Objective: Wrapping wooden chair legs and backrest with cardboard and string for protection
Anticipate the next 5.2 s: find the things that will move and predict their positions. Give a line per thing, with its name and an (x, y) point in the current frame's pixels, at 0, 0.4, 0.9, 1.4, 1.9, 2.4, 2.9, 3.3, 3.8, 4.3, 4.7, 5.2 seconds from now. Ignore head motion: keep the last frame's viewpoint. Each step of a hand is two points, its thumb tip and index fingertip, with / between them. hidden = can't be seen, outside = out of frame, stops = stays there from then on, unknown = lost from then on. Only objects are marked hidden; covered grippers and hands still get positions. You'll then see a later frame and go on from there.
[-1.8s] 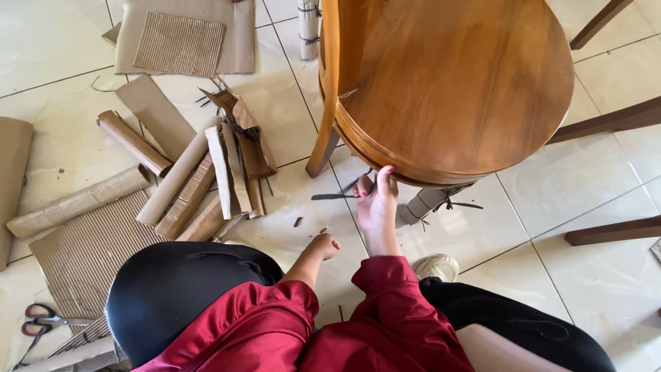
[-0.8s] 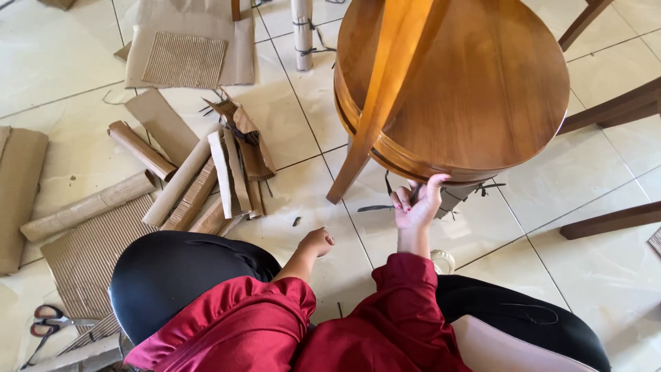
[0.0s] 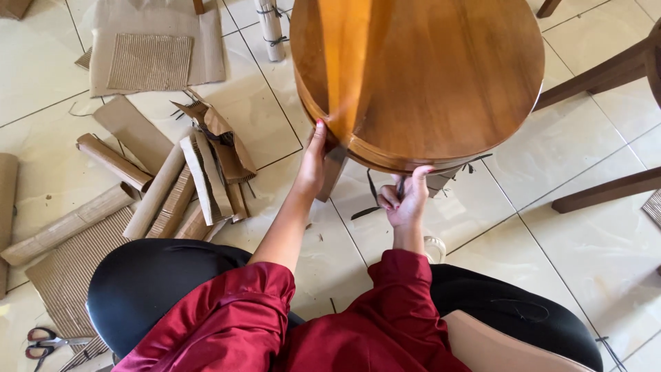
round-seat wooden chair: (418, 67) (397, 63) (396, 65) (403, 67) (418, 67) stops
black tying string: (380, 202) (376, 203) (388, 196) (359, 209) (343, 231) (345, 236) (339, 239) stops
left hand: (324, 115)/(325, 116) (312, 126)/(320, 128) (323, 139)/(330, 135) (326, 138)/(337, 137) (324, 207)/(321, 204) (304, 216)/(291, 209) (286, 215)/(261, 219) (277, 212)/(254, 226) (274, 213)/(260, 217) (272, 214)/(256, 219) (268, 216)/(239, 231) (263, 215)/(236, 222)
right hand: (431, 171)/(396, 159) (425, 171)/(388, 160) (448, 165)/(419, 145) (348, 204)/(344, 208) (330, 239)/(331, 240) (335, 253)/(335, 253) stops

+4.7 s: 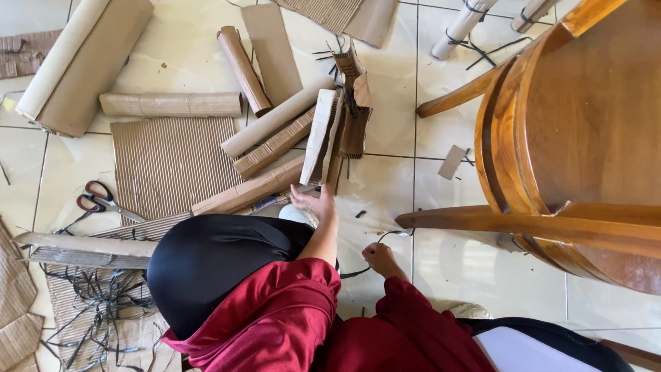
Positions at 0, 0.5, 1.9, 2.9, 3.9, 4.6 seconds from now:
black tying string: (376, 245) (373, 244) (373, 239) (382, 233) (458, 240) (482, 257)
rolled beige cardboard sleeve: (276, 118) (276, 118) (276, 118) (360, 138) (417, 240) (436, 229)
left hand: (327, 187)/(293, 185) (323, 184)/(296, 175) (276, 152)/(238, 159) (362, 164)/(358, 152) (440, 225)/(454, 218) (445, 227)/(448, 197)
right hand: (365, 253)/(364, 253) (363, 254)/(362, 255) (363, 250)/(362, 255) (378, 232)/(377, 232) (444, 240)/(445, 243) (470, 240)/(472, 247)

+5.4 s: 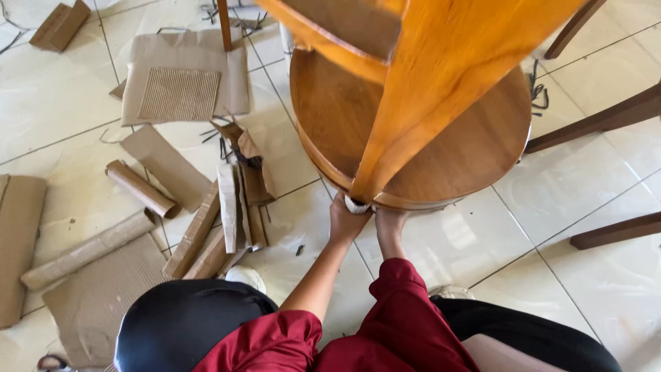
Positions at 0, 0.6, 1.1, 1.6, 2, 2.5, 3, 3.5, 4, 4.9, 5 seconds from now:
black tying string: hidden hidden (365, 247) (374, 209) (374, 208) (366, 208) (346, 215) (350, 210) (365, 207) (363, 222) (363, 223)
left hand: (374, 212)/(357, 190) (374, 204)/(358, 182) (375, 202)/(354, 179) (370, 207)/(351, 186) (373, 207)/(361, 181) (369, 206)/(352, 172) (347, 205)/(352, 175) (334, 191)/(332, 177) (343, 212)/(345, 213) (343, 227)/(347, 213) (354, 217)/(355, 214)
right hand: (384, 192)/(389, 188) (384, 206)/(391, 194) (375, 204)/(377, 196) (350, 203)/(379, 194) (349, 199)/(375, 192) (348, 201)/(365, 198) (349, 200)/(357, 188) (346, 199)/(359, 194) (372, 204)/(378, 202) (366, 228)/(362, 227) (369, 229)/(364, 229)

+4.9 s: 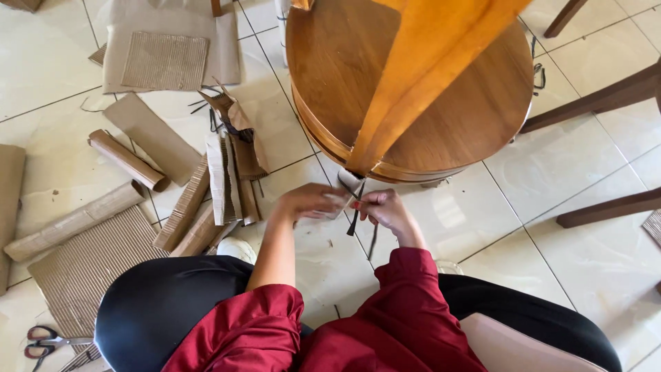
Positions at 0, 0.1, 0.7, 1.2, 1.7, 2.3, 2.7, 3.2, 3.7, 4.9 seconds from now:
black tying string: (358, 204) (359, 204) (365, 205) (355, 200) (357, 199) (367, 198) (361, 192) (355, 183) (362, 183) (364, 193)
left hand: (338, 207)/(342, 194) (349, 197)/(351, 195) (366, 196)/(360, 199) (361, 204)/(360, 199) (359, 206)/(357, 206) (355, 205)/(358, 207) (341, 179)/(346, 188) (336, 169)/(343, 179) (352, 199)/(356, 200) (366, 197)/(361, 191)
right hand: (361, 209)/(358, 208) (364, 210)/(359, 210) (371, 213)/(365, 218) (365, 198)/(360, 191) (362, 194)/(360, 201) (385, 187)/(389, 198) (366, 194)/(366, 204) (372, 193)/(376, 196) (380, 179)/(380, 191) (362, 216)/(362, 226)

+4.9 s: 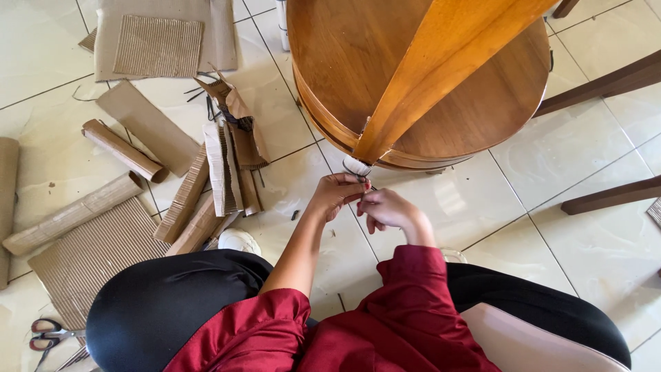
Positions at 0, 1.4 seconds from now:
left hand: (368, 188)/(362, 181) (356, 181)/(353, 189)
right hand: (364, 207)/(363, 217) (370, 183)/(370, 179)

